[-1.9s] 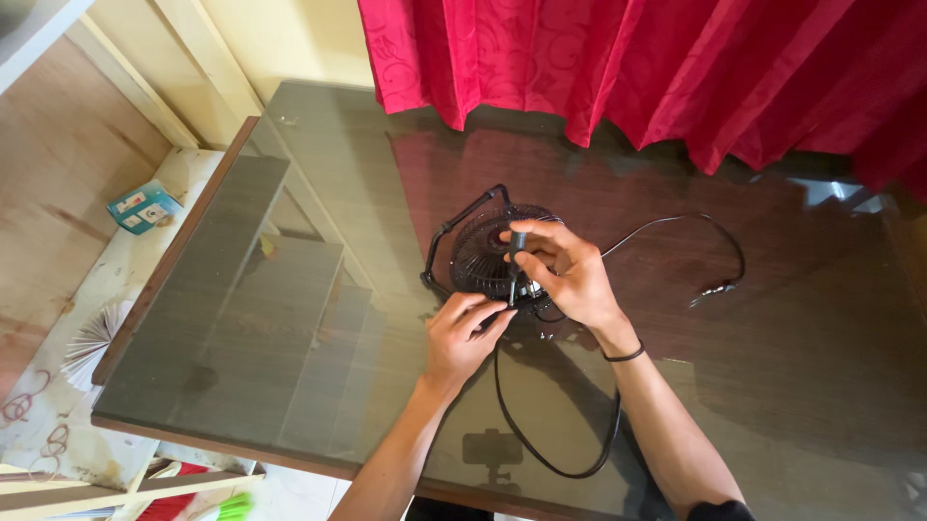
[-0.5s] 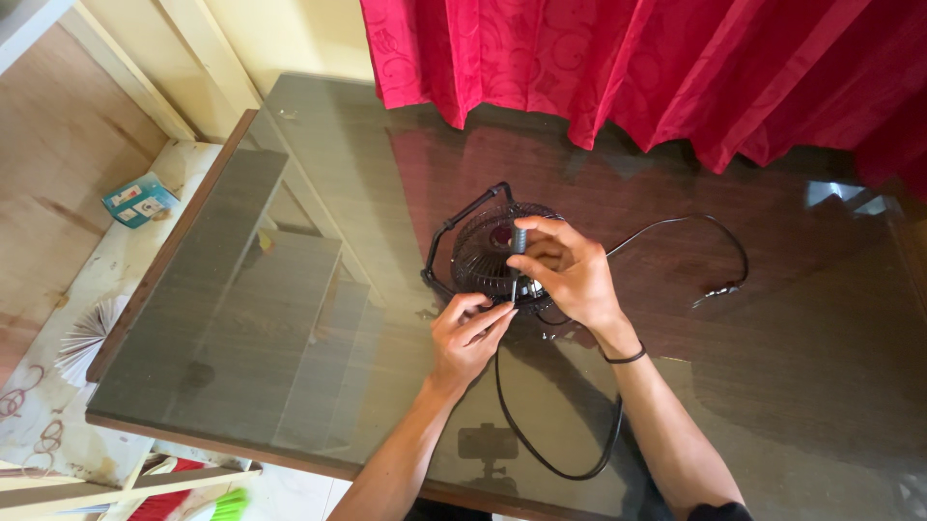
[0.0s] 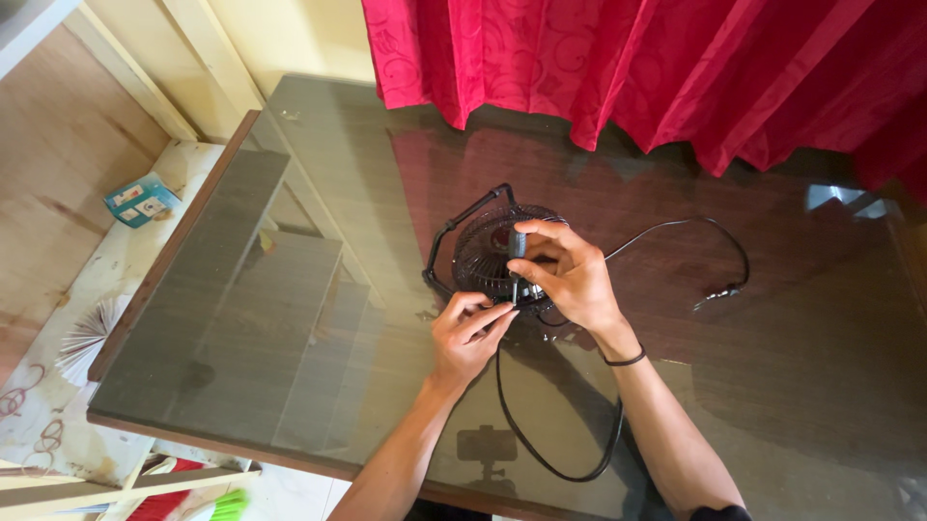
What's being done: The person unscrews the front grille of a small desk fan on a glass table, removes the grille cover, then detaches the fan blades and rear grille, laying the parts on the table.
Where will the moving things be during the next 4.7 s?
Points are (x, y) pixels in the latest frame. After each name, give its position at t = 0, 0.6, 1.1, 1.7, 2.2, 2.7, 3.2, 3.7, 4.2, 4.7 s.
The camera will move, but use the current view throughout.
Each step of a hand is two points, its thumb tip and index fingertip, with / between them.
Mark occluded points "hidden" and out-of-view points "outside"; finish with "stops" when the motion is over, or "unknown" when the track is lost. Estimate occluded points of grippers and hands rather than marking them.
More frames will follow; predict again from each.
dark-handled screwdriver: (517, 258) (513, 258) (514, 257) (518, 255) (517, 256) (520, 253) (527, 253) (548, 253) (599, 283) (600, 296)
left hand: (514, 313)/(508, 302) (514, 312)/(507, 301) (514, 313)/(508, 301) (512, 311)/(508, 302) (513, 311)/(506, 302) (510, 310)/(505, 302) (509, 309)/(502, 298) (512, 311)/(506, 298) (521, 303)/(513, 298) (530, 300)/(510, 299)
right hand: (515, 266)/(518, 225) (515, 267)/(515, 228) (516, 267)/(521, 225) (517, 264)/(516, 224) (513, 266)/(516, 223) (524, 260)/(525, 217) (529, 259)/(535, 218) (549, 256)/(551, 216) (607, 279)/(621, 253) (610, 289)/(623, 264)

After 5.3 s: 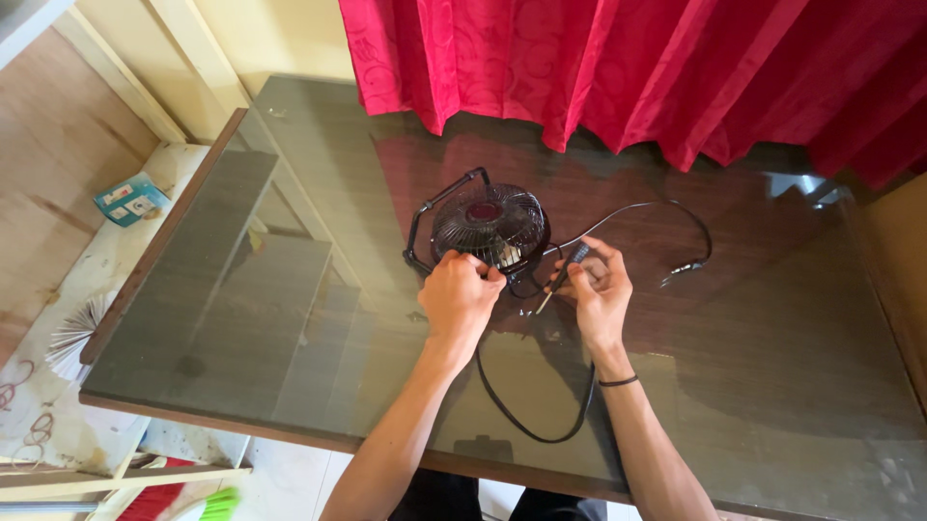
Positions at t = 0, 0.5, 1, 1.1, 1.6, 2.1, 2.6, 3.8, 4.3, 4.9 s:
small black desk fan: (484, 232) (484, 229) (485, 228) (484, 228) (486, 229) (486, 230) (486, 230) (487, 239) (486, 252) (500, 249)
left hand: (496, 271)/(483, 276) (496, 267)/(485, 270) (495, 265)/(482, 275) (493, 268)/(480, 282) (499, 270)/(488, 281) (529, 320)/(514, 317) (528, 317)/(521, 317) (422, 244)/(420, 255) (432, 284)/(429, 275) (457, 282)/(460, 286)
right hand: (574, 264)/(585, 241) (571, 265)/(582, 240) (568, 267)/(579, 241) (569, 267)/(578, 241) (565, 268)/(576, 243) (568, 267)/(579, 243) (565, 269)/(575, 244) (547, 265)/(557, 236) (528, 264)/(550, 234) (544, 264)/(562, 236)

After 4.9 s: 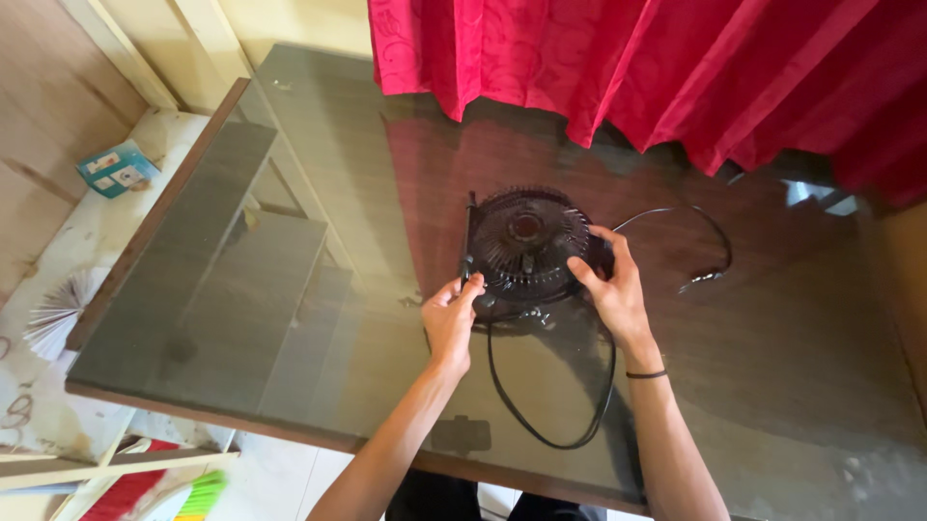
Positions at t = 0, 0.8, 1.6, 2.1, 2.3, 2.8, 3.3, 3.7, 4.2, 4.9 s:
small black desk fan: (526, 246) (545, 250) (545, 247) (543, 243) (539, 247) stops
dark-handled screwdriver: (603, 260) (616, 262) (618, 258) (634, 225) (553, 233) (522, 250) (522, 247) (517, 255) (510, 258) (518, 251)
left hand: (478, 278)/(480, 281) (488, 256)/(481, 275) (487, 259)/(480, 260) (494, 263)/(487, 245) (493, 269)/(489, 244) (493, 272)/(482, 239) stops
right hand: (571, 263)/(589, 235) (595, 281)/(609, 239) (599, 257)/(610, 241) (639, 224)/(652, 210) (556, 241)/(572, 199) (535, 249)/(522, 226) (530, 249)/(522, 224) (533, 252)/(517, 245) (517, 263)/(517, 248) (533, 248)/(526, 226)

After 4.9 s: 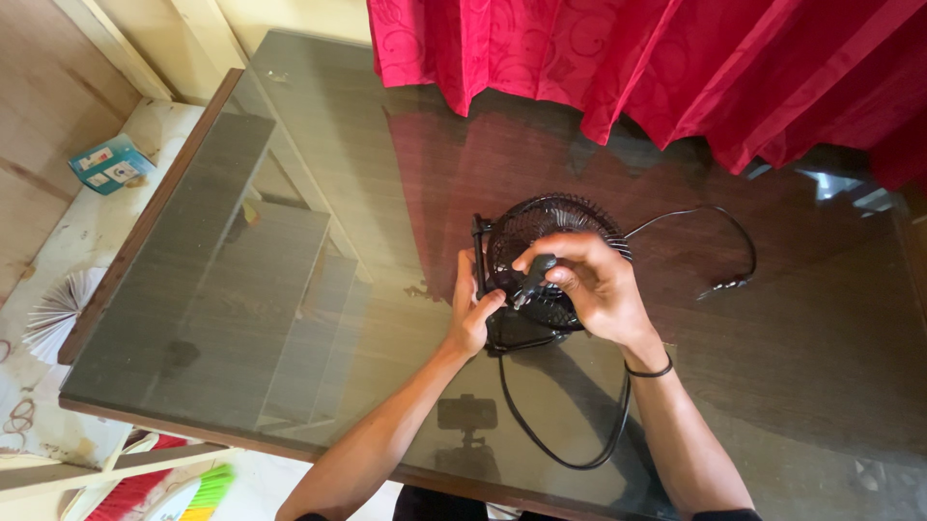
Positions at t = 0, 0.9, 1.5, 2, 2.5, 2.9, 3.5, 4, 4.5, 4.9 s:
dark-handled screwdriver: (535, 276) (525, 284) (518, 289) (521, 287) (519, 291) (519, 288) (525, 284) (530, 277) (523, 287) (530, 277)
right hand: (550, 273)/(543, 251) (534, 285)/(531, 271) (533, 296)/(532, 281) (531, 292)/(526, 273) (540, 286)/(533, 283) (530, 298)/(532, 279) (534, 298)/(535, 288) (539, 283)/(543, 251) (530, 298)/(534, 274) (539, 280)/(533, 256)

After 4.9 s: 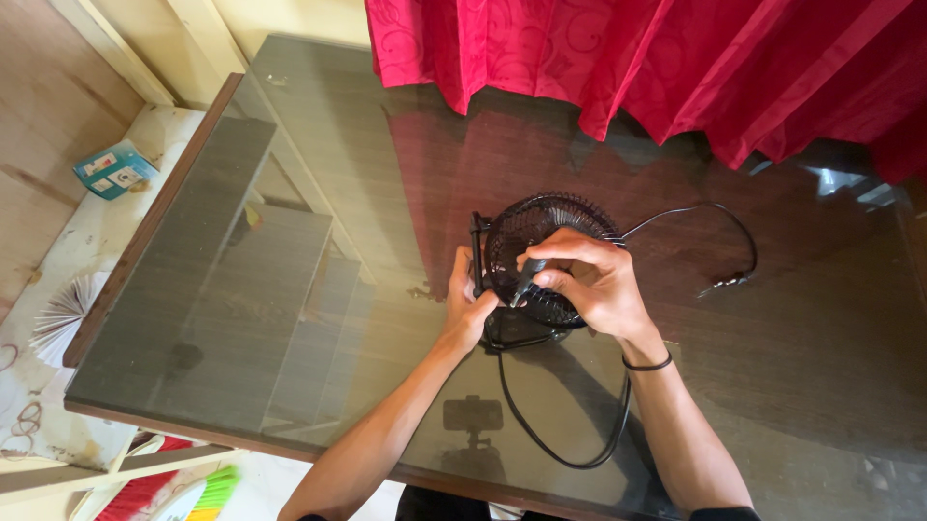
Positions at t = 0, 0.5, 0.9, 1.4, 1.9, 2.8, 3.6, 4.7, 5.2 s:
right hand: (537, 279)/(530, 255) (532, 288)/(534, 273) (539, 284)/(538, 277) (539, 278)/(530, 271) (542, 274)/(548, 261) (539, 283)/(535, 279) (542, 290)/(547, 279) (540, 286)/(554, 262) (545, 283)/(549, 265)

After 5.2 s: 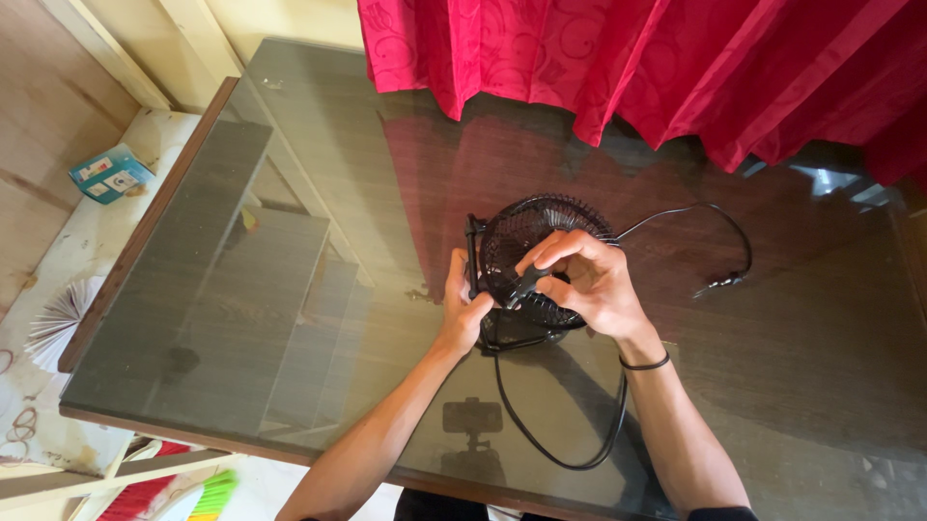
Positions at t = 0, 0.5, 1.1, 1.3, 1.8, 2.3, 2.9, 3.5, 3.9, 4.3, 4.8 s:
right hand: (540, 285)/(544, 266) (537, 289)/(544, 270) (545, 274)/(555, 265) (533, 282)/(552, 268) (530, 285)/(528, 265) (538, 275)/(527, 254) (540, 281)/(529, 264) (532, 291)/(529, 273) (533, 287)/(530, 270) (529, 289)/(529, 275) (531, 285)/(539, 267)

